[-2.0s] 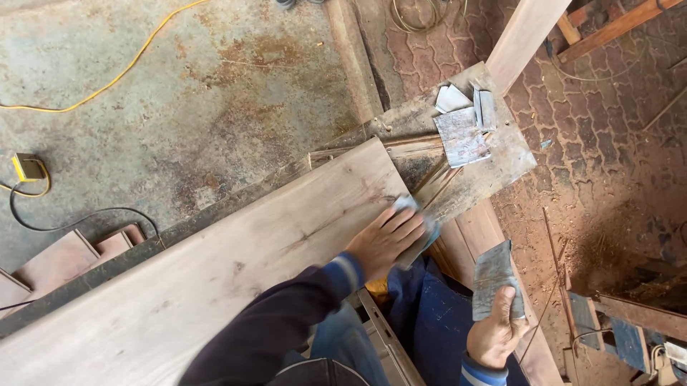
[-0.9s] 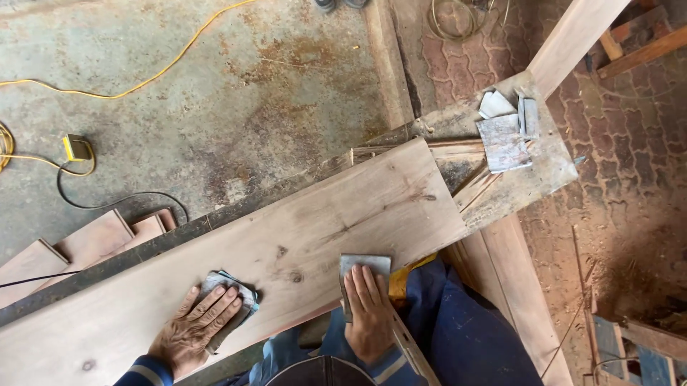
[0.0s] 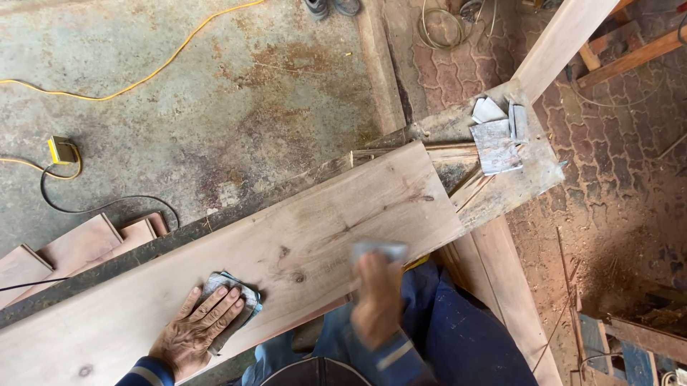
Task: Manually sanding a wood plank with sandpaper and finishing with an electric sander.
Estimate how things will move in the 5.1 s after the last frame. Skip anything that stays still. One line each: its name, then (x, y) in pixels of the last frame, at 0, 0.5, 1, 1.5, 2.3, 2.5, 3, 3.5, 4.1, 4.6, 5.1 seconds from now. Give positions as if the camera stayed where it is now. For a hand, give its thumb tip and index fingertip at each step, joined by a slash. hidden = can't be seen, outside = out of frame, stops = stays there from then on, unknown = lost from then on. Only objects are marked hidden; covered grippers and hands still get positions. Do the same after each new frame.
worn blue-grey sandpaper pad: (231, 307) (232, 304) (230, 302) (231, 301) (229, 306) (228, 309) (394, 246) (372, 283) (294, 290) (105, 348) (99, 352)
folded grey sandpaper sheet: (379, 262) (350, 256) (328, 266) (307, 267) (427, 194) (356, 222) (490, 248) (507, 287) (421, 217) (211, 291) (138, 322)
left hand: (223, 344)/(244, 302) (227, 341)/(245, 302) (225, 329)/(242, 301) (225, 329)/(243, 298) (216, 335)/(240, 303) (216, 334)/(240, 304) (374, 281)/(400, 245) (364, 307)/(393, 281) (279, 323)/(297, 284) (118, 369)/(109, 334) (109, 385)/(105, 336)
right hand: (384, 263)/(385, 250) (351, 274)/(352, 252) (339, 280)/(335, 259) (314, 279)/(311, 259) (396, 211)/(401, 193) (353, 239)/(356, 214) (482, 250)/(482, 247) (516, 296)/(502, 298) (416, 233)/(421, 215) (218, 310)/(198, 293) (170, 313)/(144, 300)

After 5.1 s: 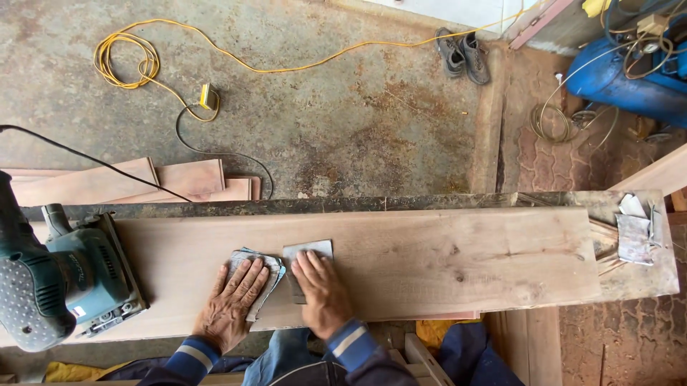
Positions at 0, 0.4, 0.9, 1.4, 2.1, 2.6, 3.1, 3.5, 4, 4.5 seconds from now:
worn blue-grey sandpaper pad: (257, 280) (250, 281) (252, 276) (257, 270) (244, 270) (246, 269) stops
folded grey sandpaper sheet: (308, 265) (451, 217) (500, 234) (508, 229) (397, 242) (368, 246) (412, 270) (492, 296) (508, 302) (434, 304)
left hand: (253, 312)/(268, 267) (249, 313)/(263, 267) (253, 306)/(266, 264) (258, 303)/(271, 257) (240, 300)/(257, 259) (243, 299)/(258, 259) (243, 295)/(258, 258) (245, 292)/(259, 256) stops
right hand: (330, 267)/(324, 247) (428, 227)/(436, 212) (464, 234)/(474, 220) (479, 230)/(482, 219) (381, 262)/(388, 241) (363, 260)/(365, 241) (395, 287)/(399, 272) (459, 308)/(469, 293) (463, 302)/(468, 293) (407, 320)/(416, 303)

